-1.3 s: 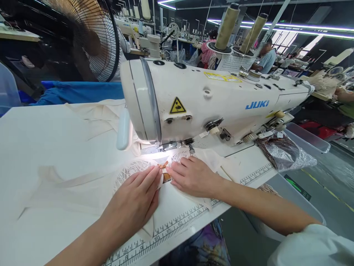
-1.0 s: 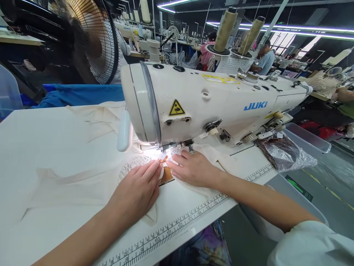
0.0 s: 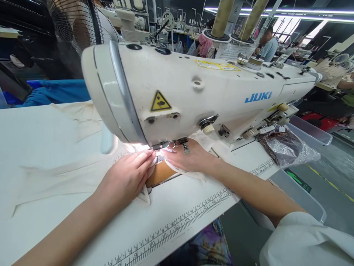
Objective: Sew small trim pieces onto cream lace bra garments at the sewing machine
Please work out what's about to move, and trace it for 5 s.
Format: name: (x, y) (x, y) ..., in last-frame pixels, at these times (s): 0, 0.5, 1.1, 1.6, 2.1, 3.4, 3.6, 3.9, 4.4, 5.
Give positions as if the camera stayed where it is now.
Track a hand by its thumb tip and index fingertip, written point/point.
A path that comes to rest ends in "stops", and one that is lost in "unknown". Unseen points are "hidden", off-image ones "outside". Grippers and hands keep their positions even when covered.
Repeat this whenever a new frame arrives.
right hand: (170, 154)/(170, 159) (172, 153)/(172, 158) (170, 153)/(169, 154) (171, 152)/(172, 155) (171, 152)/(171, 155) (171, 152)/(172, 155) (177, 150)/(172, 155) (174, 151)/(172, 156) (176, 149)/(171, 155) (169, 152)/(167, 153)

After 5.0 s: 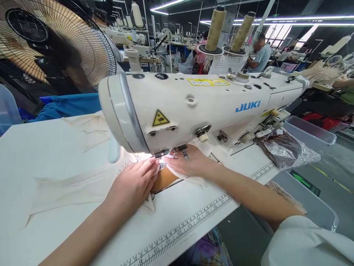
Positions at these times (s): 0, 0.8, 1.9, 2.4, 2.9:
cream lace bra: (142, 158) (142, 158) (144, 163) (137, 144) (134, 145)
left hand: (153, 175)/(159, 164) (153, 174)/(160, 164) (149, 184)/(153, 168) (112, 142)/(119, 139) outside
right hand: (171, 159)/(168, 160) (170, 160)/(167, 159) (171, 172)/(170, 154) unknown

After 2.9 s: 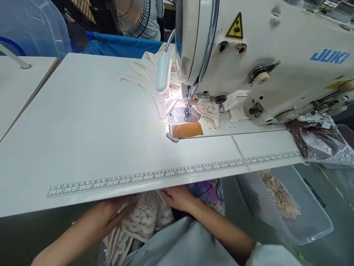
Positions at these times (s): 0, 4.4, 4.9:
right hand: (161, 197)/(155, 190) (318, 131)/(311, 131) (311, 131)/(305, 132)

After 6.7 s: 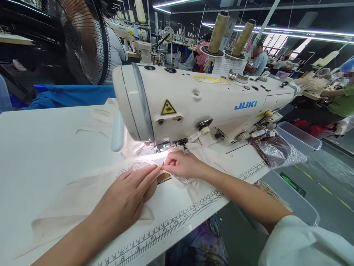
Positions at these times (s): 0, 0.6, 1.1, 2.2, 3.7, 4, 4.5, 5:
left hand: (140, 189)/(162, 168) (141, 190)/(163, 171) (142, 187)/(162, 172) (144, 188)/(159, 174) (152, 188)/(162, 172) (153, 186)/(161, 172) stops
right hand: (165, 168)/(168, 170) (168, 167)/(168, 168) (170, 176)/(165, 170) (170, 178)/(166, 170) (172, 176)/(166, 169) stops

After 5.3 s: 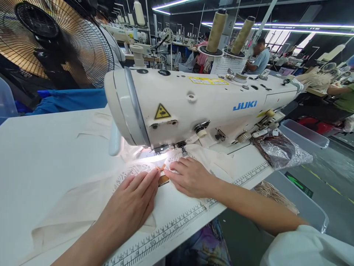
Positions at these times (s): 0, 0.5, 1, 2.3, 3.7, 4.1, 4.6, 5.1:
cream lace bra: (147, 169) (146, 166) (142, 154) stops
left hand: (154, 192)/(166, 173) (153, 187)/(161, 171) (150, 171)/(157, 160) (150, 171)/(159, 160) (151, 172)/(160, 160) (151, 172)/(157, 160) stops
right hand: (172, 178)/(166, 171) (171, 174)/(166, 169) (171, 159)/(167, 159) stops

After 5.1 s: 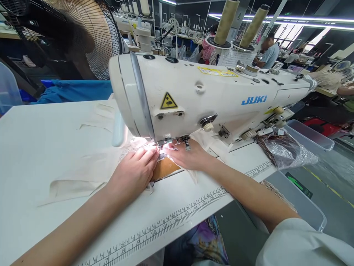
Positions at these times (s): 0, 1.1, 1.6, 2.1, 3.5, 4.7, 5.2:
cream lace bra: (145, 148) (144, 148) (145, 148) (145, 148) (144, 149) (141, 131) (141, 131)
right hand: (172, 152)/(170, 153) (175, 152)/(170, 154) (172, 152)/(168, 151) (172, 153)/(168, 154) (172, 152)/(167, 152) (177, 228)/(170, 224) outside

